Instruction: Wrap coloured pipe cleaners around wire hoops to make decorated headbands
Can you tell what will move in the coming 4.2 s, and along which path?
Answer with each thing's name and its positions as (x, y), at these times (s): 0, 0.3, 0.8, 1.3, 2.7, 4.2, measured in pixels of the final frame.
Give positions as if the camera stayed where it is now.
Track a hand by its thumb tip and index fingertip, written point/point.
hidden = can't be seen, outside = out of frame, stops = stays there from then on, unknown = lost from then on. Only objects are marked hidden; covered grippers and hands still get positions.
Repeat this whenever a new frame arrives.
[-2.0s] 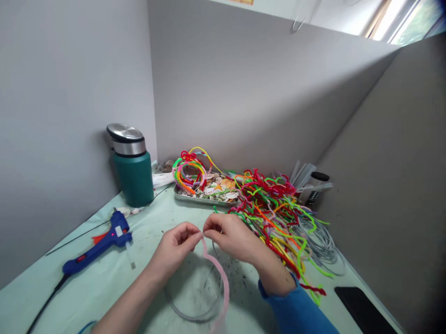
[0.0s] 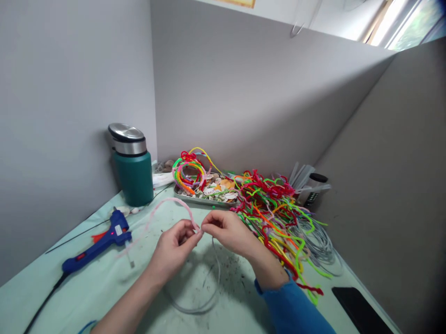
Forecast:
pink pipe cleaner: (162, 203) (150, 218) (149, 225) (152, 214) (172, 202) (196, 237)
left hand: (202, 232)/(200, 235) (200, 232)/(197, 233) (198, 231)/(197, 234) (199, 229)/(197, 235) (199, 228)/(197, 228) (191, 221)/(191, 219)
right hand: (205, 227)/(202, 231) (203, 229)/(201, 231) (205, 230)/(201, 231) (204, 229)/(200, 232) (200, 229)/(200, 233) (204, 226)/(199, 222)

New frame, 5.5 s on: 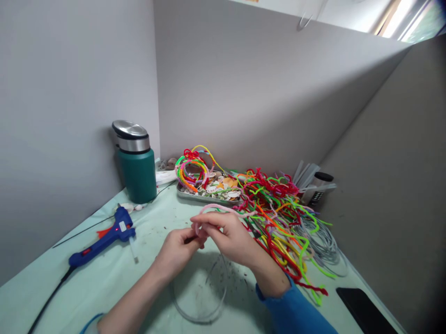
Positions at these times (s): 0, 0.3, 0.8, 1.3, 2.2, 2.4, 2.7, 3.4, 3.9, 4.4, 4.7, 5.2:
pink pipe cleaner: (217, 208) (200, 254) (166, 214) (168, 200) (178, 217) (192, 218) (183, 217) (202, 226) (202, 226) (203, 225) (209, 203) (216, 203)
thin grey headband hoop: (199, 321) (199, 324) (198, 317) (199, 318) (199, 307) (199, 312) (196, 302) (196, 310) (197, 314) (200, 314) (200, 313) (200, 308)
left hand: (205, 238)/(204, 247) (210, 240)/(212, 244) (205, 232)/(201, 245) (203, 228)/(198, 246) (204, 231)/(206, 230) (205, 232)/(208, 233) (199, 223)/(198, 228) (201, 224)/(200, 233) (205, 232)/(204, 241) (207, 234)/(208, 239) (204, 234)/(207, 235) (204, 229)/(205, 235)
right hand: (207, 227)/(190, 222) (209, 225)/(194, 222) (209, 229)/(205, 231) (206, 230)/(205, 233) (207, 229)/(207, 231) (208, 229)/(206, 231) (204, 225)/(205, 225) (214, 222)/(210, 224) (207, 225)/(204, 230) (208, 223)/(197, 217) (211, 225)/(204, 228) (211, 223)/(203, 224)

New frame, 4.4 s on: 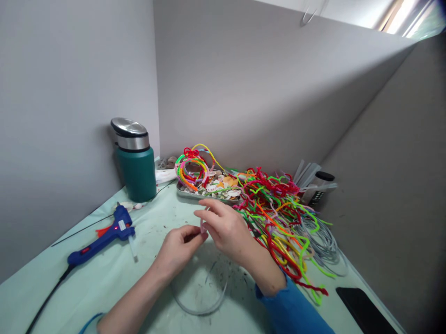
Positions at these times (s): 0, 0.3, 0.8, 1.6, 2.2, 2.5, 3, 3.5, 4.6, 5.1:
pink pipe cleaner: (203, 224) (210, 202) (216, 202) (174, 203) (169, 215) (178, 203) (171, 203) (172, 210) (195, 228) (211, 211)
thin grey headband hoop: (199, 314) (199, 312) (199, 307) (201, 313) (200, 311) (200, 308) (200, 310) (199, 302) (199, 289) (202, 296)
left hand: (207, 233)/(208, 238) (204, 233)/(207, 234) (204, 228)/(205, 234) (199, 227)/(196, 241) (200, 227)/(198, 240) (201, 226)/(198, 237) (201, 227)/(197, 233) (201, 227)/(202, 226) (196, 221)/(195, 217) (198, 222)/(199, 219)
right hand: (208, 222)/(197, 216) (211, 224)/(204, 227) (211, 222)/(203, 223) (202, 229)/(199, 231) (203, 228)/(201, 230) (203, 228)/(202, 230) (202, 229)/(202, 232) (205, 224)/(203, 227) (210, 209)/(204, 227) (209, 214)/(209, 218)

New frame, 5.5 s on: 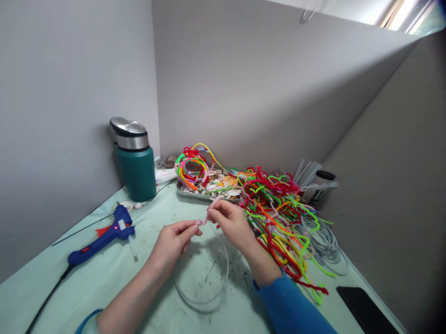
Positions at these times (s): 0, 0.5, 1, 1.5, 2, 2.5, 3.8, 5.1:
pink pipe cleaner: (215, 201) (221, 205) (229, 212) (226, 215) (211, 197) (205, 198) (211, 199) (222, 208)
thin grey headband hoop: (201, 302) (200, 307) (201, 317) (201, 317) (201, 299) (200, 293) (198, 293) (204, 311)
left hand: (202, 224)/(203, 223) (203, 231)/(203, 239) (211, 237)/(210, 245) (209, 233)/(208, 230) (205, 227)/(207, 223) (201, 222)/(201, 223) (199, 222)/(200, 223) (210, 238)/(212, 237)
right hand: (211, 210)/(209, 216) (202, 223)/(199, 229) (203, 223)/(202, 227) (208, 217)/(210, 222) (207, 219)/(208, 222) (208, 213)/(208, 219) (203, 221)/(202, 225) (201, 225)/(203, 234)

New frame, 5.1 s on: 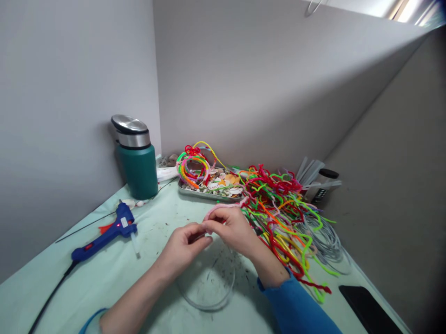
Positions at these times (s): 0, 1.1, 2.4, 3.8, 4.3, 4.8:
pink pipe cleaner: (224, 206) (215, 206) (205, 192) (214, 191) (223, 201) (226, 202)
thin grey headband hoop: (206, 308) (204, 312) (204, 288) (204, 317) (206, 324) (207, 295)
left hand: (212, 236)/(214, 235) (206, 226)/(207, 238) (200, 221)/(201, 222) (212, 234)/(211, 241) (219, 240)/(213, 253) (209, 226)/(209, 222)
right hand: (204, 223)/(206, 232) (209, 219)/(204, 229) (213, 219)/(213, 224) (209, 215)/(206, 223) (213, 207)/(213, 215) (215, 208)/(217, 215)

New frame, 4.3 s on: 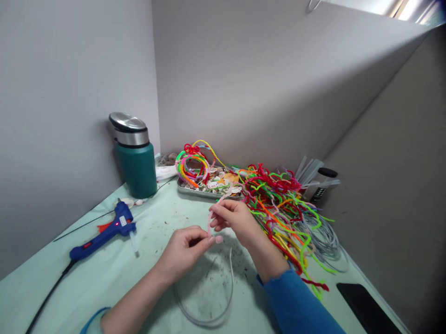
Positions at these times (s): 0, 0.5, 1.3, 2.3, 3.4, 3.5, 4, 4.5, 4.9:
pink pipe cleaner: (222, 199) (225, 201) (206, 192) (191, 192) (207, 207) (207, 211) (208, 205) (205, 212) (203, 219)
thin grey headband hoop: (204, 322) (206, 293) (202, 297) (201, 302) (202, 313) (203, 315) (197, 302) (195, 302) (198, 298)
left hand: (218, 239)/(211, 251) (208, 225)/(208, 221) (203, 220)/(203, 224) (207, 230)/(207, 235) (203, 225)/(201, 237) (204, 225)/(201, 238) (202, 222)/(196, 226) (202, 223)/(197, 225) (203, 224)/(206, 224)
right hand: (212, 206)/(212, 214) (214, 207)/(216, 214) (213, 206)/(213, 213) (202, 223)/(199, 222) (205, 228)/(202, 232) (205, 228)/(202, 233) (204, 225)/(203, 229) (203, 225)/(202, 228) (206, 223)/(204, 224)

